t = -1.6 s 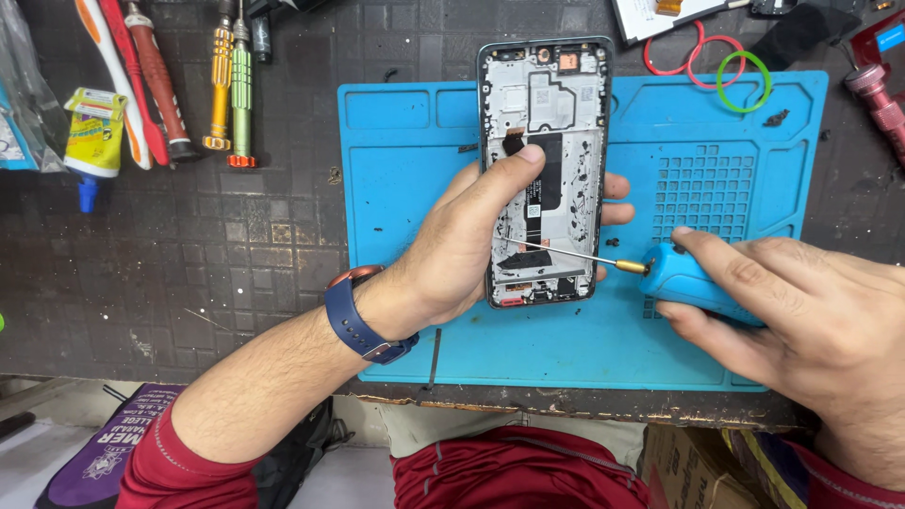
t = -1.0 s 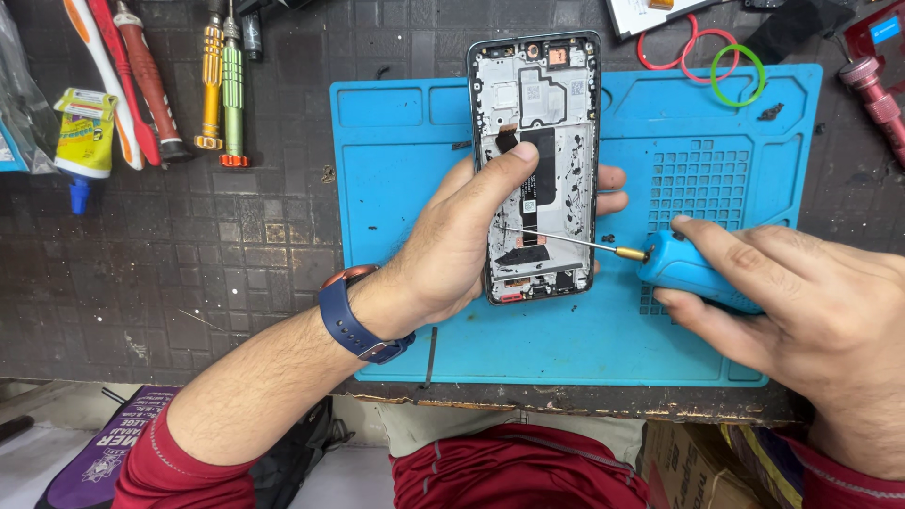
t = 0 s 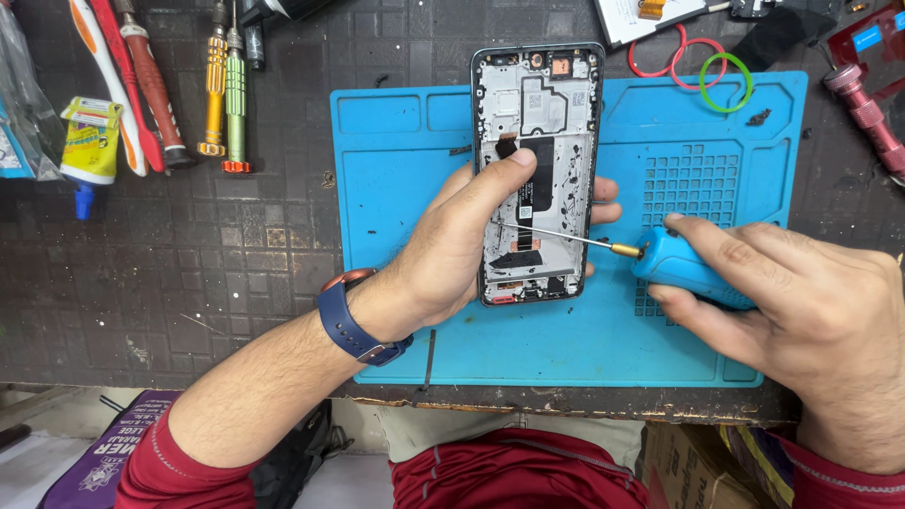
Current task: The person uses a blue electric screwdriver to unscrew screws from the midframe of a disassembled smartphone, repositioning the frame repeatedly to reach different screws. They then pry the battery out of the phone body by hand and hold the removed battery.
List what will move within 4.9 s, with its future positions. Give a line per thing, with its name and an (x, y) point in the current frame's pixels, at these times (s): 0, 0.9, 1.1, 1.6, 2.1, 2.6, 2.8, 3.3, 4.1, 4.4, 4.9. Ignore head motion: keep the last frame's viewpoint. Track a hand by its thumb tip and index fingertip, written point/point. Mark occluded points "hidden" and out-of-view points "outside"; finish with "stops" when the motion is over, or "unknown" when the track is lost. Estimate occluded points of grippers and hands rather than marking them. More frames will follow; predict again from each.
disassembled smartphone frame: (536, 177) (534, 180) (534, 182) (542, 184) (543, 189) (541, 189) (543, 191) (541, 196) (543, 197) (536, 189) (535, 186)
blue electric screwdriver: (684, 266) (685, 256) (686, 260) (684, 268) (687, 255) (683, 252) (684, 249) (685, 250) (683, 245) (678, 266) (680, 260)
left hand: (524, 146)/(593, 157) (445, 117)/(588, 139) (449, 116)/(587, 141) (456, 121)/(594, 145) (458, 129)/(593, 150) (460, 130)/(593, 154) (459, 131)/(592, 154) (463, 125)/(592, 164) (469, 136)/(594, 166) (451, 122)/(584, 147) (455, 122)/(586, 145)
right hand: (662, 285)/(677, 216) (662, 275)/(684, 209) (663, 276)/(684, 209) (659, 289)/(674, 217) (660, 271)/(686, 206) (658, 268)/(683, 202) (657, 268)/(684, 200) (659, 265)/(687, 195) (655, 260)/(686, 198) (653, 282)/(673, 213) (656, 278)/(678, 212)

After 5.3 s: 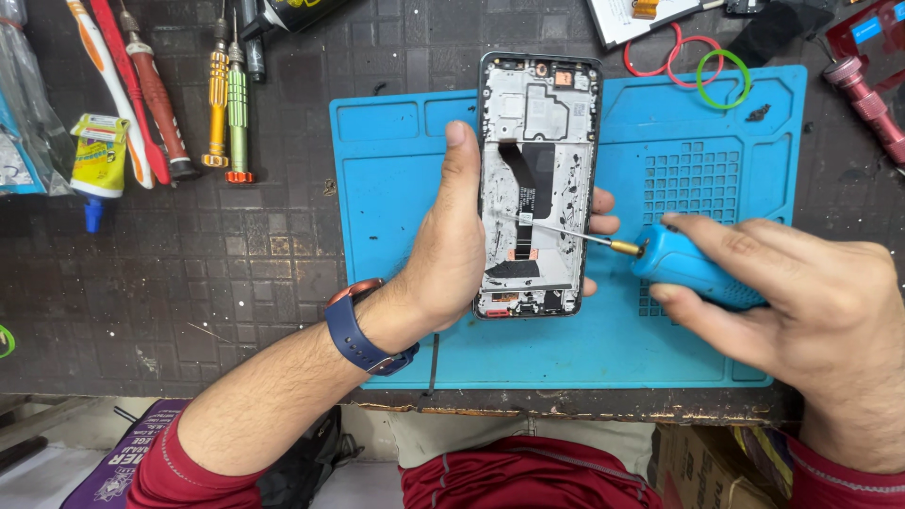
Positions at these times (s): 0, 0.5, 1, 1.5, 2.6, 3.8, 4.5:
disassembled smartphone frame: (536, 188) (528, 171) (534, 170) (523, 170) (507, 162) (469, 165) (457, 163)
blue electric screwdriver: (684, 264) (686, 285) (691, 287) (687, 288) (683, 286) (694, 286) (695, 284)
left hand: (451, 126)/(585, 144) (448, 118)/(578, 131) (452, 119)/(581, 133) (438, 120)/(573, 131) (415, 123)/(559, 127) (456, 154)/(535, 120) (486, 163)/(519, 121)
right hand: (664, 286)/(680, 218) (667, 310)/(669, 238) (667, 315)/(669, 239) (667, 316)/(671, 240) (657, 312)/(666, 240) (666, 302)/(674, 235) (668, 300)/(679, 235)

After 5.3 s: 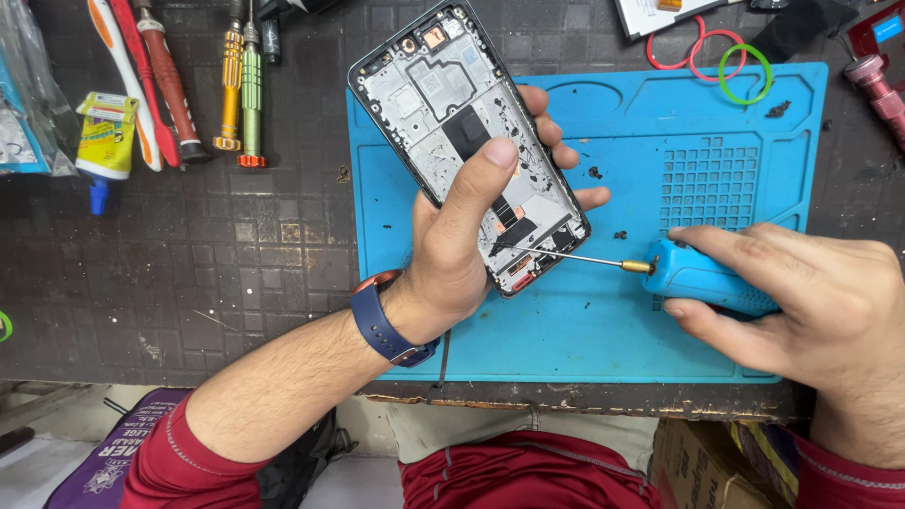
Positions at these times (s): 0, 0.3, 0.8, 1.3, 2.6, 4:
blue electric screwdriver: (701, 276) (715, 257) (717, 225) (712, 229) (716, 236) (717, 235)
right hand: (670, 291)/(686, 227) (681, 278)/(703, 204) (682, 241)/(708, 177) (679, 246)/(707, 183) (681, 257)/(712, 182) (685, 260)/(716, 185)

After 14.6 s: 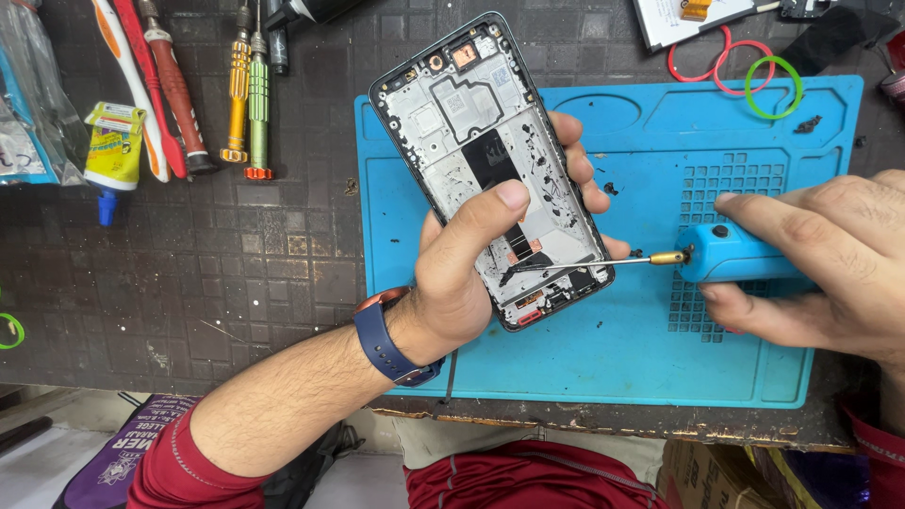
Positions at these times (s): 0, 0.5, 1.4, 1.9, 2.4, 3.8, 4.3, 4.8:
left hand: (515, 193)/(565, 139) (514, 191)/(565, 137) (518, 196)/(567, 142) (523, 197)/(569, 144) (528, 205)/(573, 148) (544, 218)/(577, 157) (548, 228)/(581, 162) (555, 231)/(580, 165)
right hand: (703, 276)/(726, 202) (702, 275)/(728, 201) (707, 279)/(733, 201) (710, 280)/(734, 205) (714, 280)/(738, 206) (718, 287)/(741, 209) stops

